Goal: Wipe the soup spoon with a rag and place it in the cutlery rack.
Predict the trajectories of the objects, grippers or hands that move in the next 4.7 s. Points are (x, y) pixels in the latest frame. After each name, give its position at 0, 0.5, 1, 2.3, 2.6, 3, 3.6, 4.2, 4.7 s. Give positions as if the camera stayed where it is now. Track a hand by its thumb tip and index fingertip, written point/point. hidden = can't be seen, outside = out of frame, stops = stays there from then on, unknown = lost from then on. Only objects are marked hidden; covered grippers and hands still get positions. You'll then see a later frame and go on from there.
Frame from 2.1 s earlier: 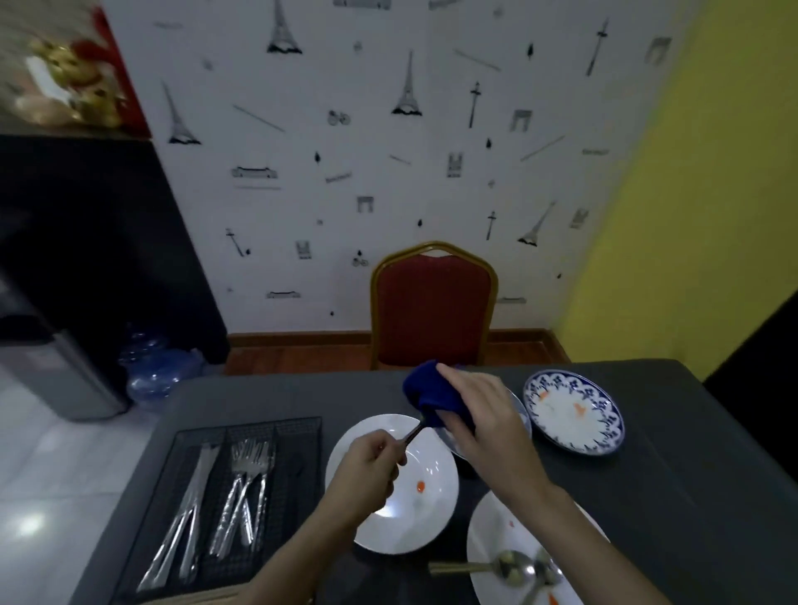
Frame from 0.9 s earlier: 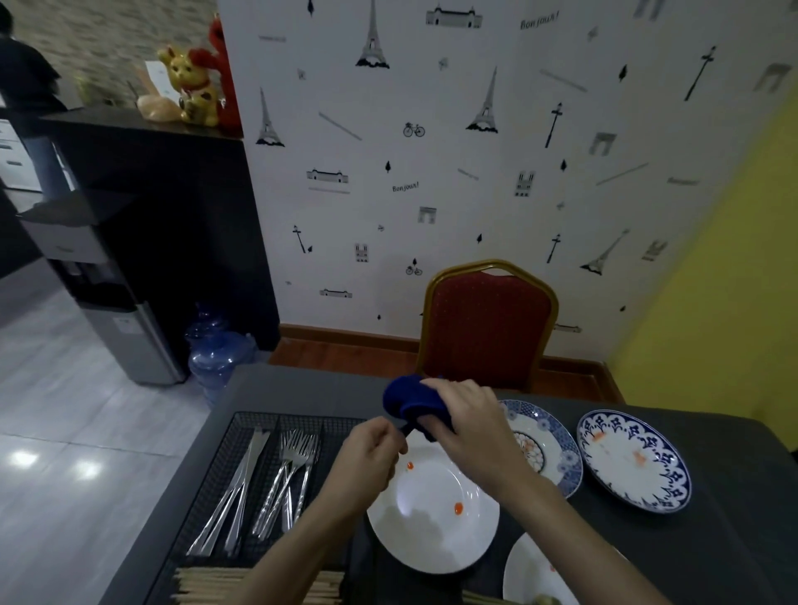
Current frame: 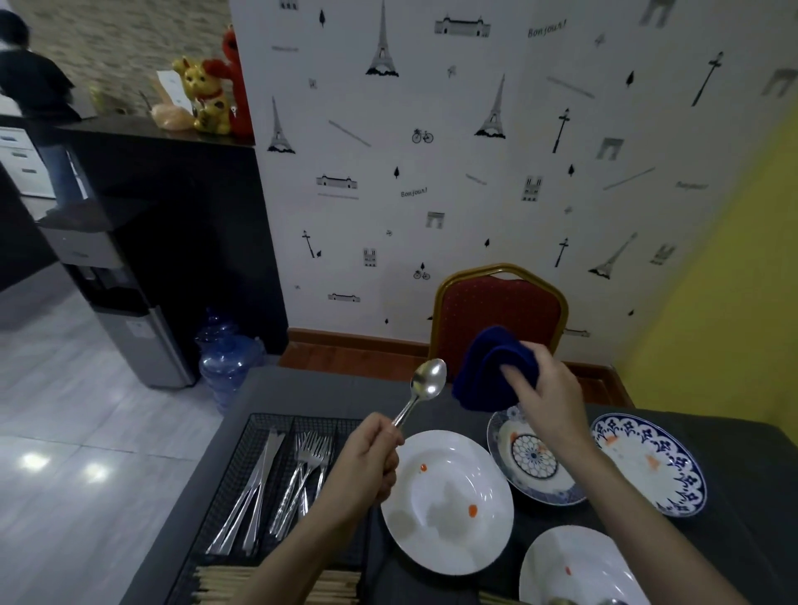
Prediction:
dark blue rag: (491, 369) (447, 389) (439, 387) (435, 383) (432, 389) (494, 355) (444, 374) (467, 391) (409, 449)
metal soup spoon: (413, 402) (431, 428) (424, 421) (437, 418) (432, 424) (430, 399) (440, 415) (400, 421) (330, 488)
left hand: (392, 428)/(401, 449) (426, 432)/(429, 455) (413, 429)/(417, 450) (428, 427)/(434, 445) (426, 430)/(434, 448) (404, 419)/(423, 442) (429, 426)/(435, 443) (376, 447)/(390, 459) (314, 518)/(322, 513)
right hand: (505, 363)/(512, 344) (455, 411)/(454, 371) (448, 406)/(447, 367) (450, 397)/(442, 364) (443, 406)/(438, 372) (499, 357)/(507, 330) (454, 389)/(452, 356) (474, 395)/(474, 369) (416, 451)/(413, 421)

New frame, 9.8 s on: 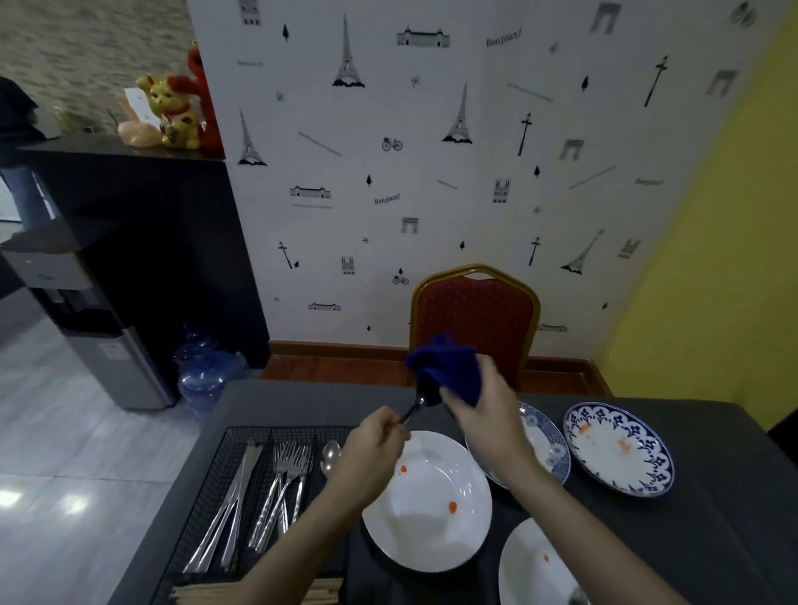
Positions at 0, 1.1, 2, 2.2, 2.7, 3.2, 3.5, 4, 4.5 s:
dark blue rag: (448, 367) (451, 387) (445, 394) (422, 436) (479, 485) (660, 578) outside (651, 543) (485, 451)
metal soup spoon: (415, 407) (412, 428) (347, 435) (333, 482) (329, 477) stops
metal soup spoon: (549, 582) (549, 582) (549, 582) (549, 582) (549, 582) outside outside (629, 544) (510, 467)
left hand: (400, 425)/(405, 439) (390, 427)/(405, 448) (337, 454)/(340, 466) (324, 489)/(327, 503) (363, 506)/(364, 494) outside outside (534, 557)/(535, 576) (447, 474)/(453, 494)
right hand: (438, 389)/(450, 357) (451, 400)/(460, 376) (446, 406)/(455, 382) (423, 447)/(430, 420) (482, 495)/(491, 467) (658, 593)/(679, 563) outside/(721, 603) (648, 556)/(668, 527) (490, 486)/(487, 435)

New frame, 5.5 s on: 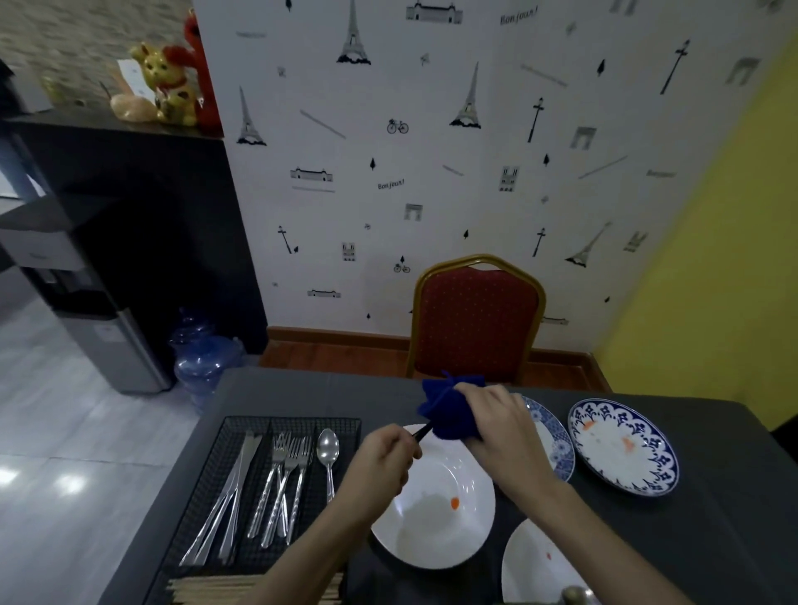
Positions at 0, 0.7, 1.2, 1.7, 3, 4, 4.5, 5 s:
dark blue rag: (449, 407) (429, 420) (425, 416) (472, 369) (469, 380) (454, 408) (479, 471) (611, 550)
metal soup spoon: (423, 432) (407, 444) (413, 432) (436, 407) (424, 403) (341, 434) (339, 465) (349, 463)
left hand: (408, 439)/(418, 458) (406, 432)/(414, 451) (407, 424)/(415, 439) (407, 422)/(413, 442) (402, 429)/(405, 447) (328, 463)/(337, 476) (337, 502)/(330, 498) (538, 585)/(529, 571)
right hand: (450, 438)/(452, 393) (440, 452)/(431, 411) (430, 444)/(424, 405) (462, 392)/(478, 358) (465, 394)/(473, 368) (460, 426)/(465, 395) (480, 479)/(491, 453) (611, 565)/(631, 538)

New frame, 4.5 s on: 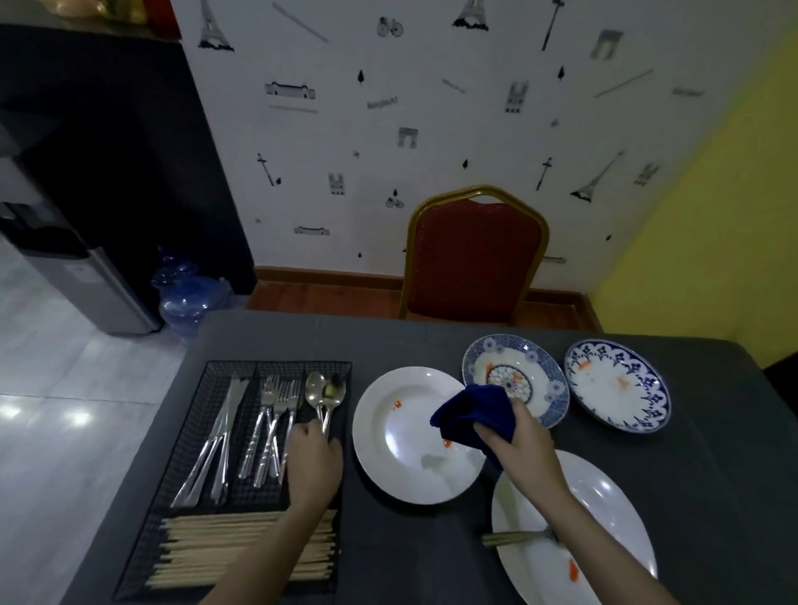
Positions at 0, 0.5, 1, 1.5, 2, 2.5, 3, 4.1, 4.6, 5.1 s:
dark blue rag: (475, 417) (605, 491) (602, 473) (466, 394) (425, 375) (432, 362) (443, 349) (460, 329) (440, 350) (430, 344)
metal soup spoon: (526, 536) (576, 537) (538, 484) (450, 430) (402, 407) (410, 397) (415, 385) (418, 368) (413, 371) (406, 376)
left hand: (329, 445)/(322, 442) (529, 519)/(520, 506) (495, 476)/(488, 487) (419, 422)/(434, 433) (390, 397)/(403, 407) (387, 399)/(402, 404) (393, 391)/(409, 398) (399, 386)/(409, 404) (402, 382)/(414, 398) (397, 387)/(410, 401)
right hand: (476, 424)/(488, 398) (604, 505)/(627, 479) (595, 489)/(619, 462) (467, 425)/(469, 377) (430, 408)/(430, 364) (431, 384)/(437, 341) (445, 372)/(450, 328) (454, 362)/(467, 318) (438, 374)/(442, 327) (430, 368)/(436, 322)

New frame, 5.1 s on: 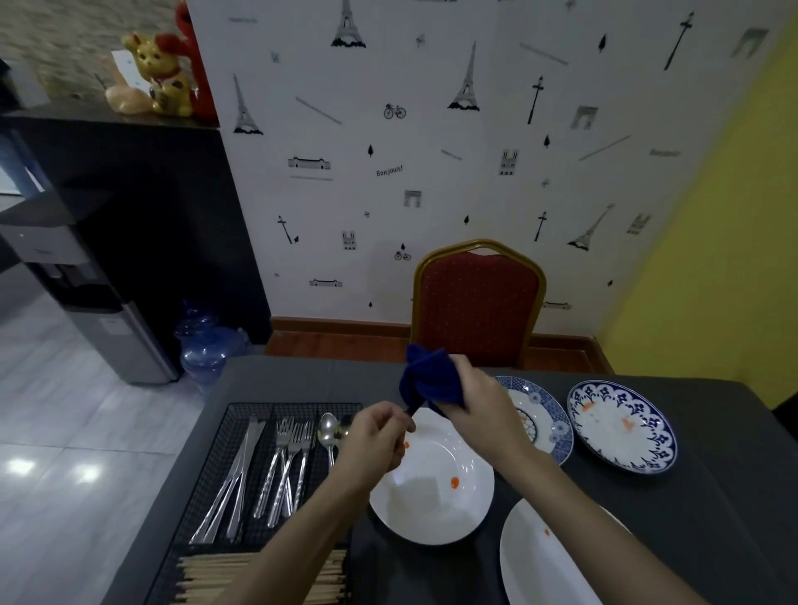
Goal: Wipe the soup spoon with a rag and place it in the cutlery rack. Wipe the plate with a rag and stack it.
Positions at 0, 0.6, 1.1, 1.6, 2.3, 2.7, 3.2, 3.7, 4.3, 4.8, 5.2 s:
dark blue rag: (430, 379) (463, 411) (593, 519) (618, 593) (547, 562) (557, 540) (596, 583) (543, 568) (589, 557) (556, 595) (580, 542)
metal soup spoon: (410, 412) (336, 435) (332, 464) stops
left hand: (401, 419)/(413, 432) (321, 451)/(329, 466) (405, 506)/(409, 507) (503, 556)/(508, 563) (508, 557)/(509, 561) (506, 556)/(506, 560) (502, 558)/(507, 563) (506, 560)/(507, 560) (501, 559)/(500, 561) (504, 555)/(509, 557) (506, 558)/(512, 562)
right hand: (430, 401)/(434, 360) (464, 418)/(471, 401) (588, 529)/(605, 507) outside/(609, 579) (541, 604)/(535, 551) (546, 601)/(550, 554) outside/(597, 593) outside/(528, 569) outside/(595, 572) outside/(548, 603) (599, 598)/(577, 555)

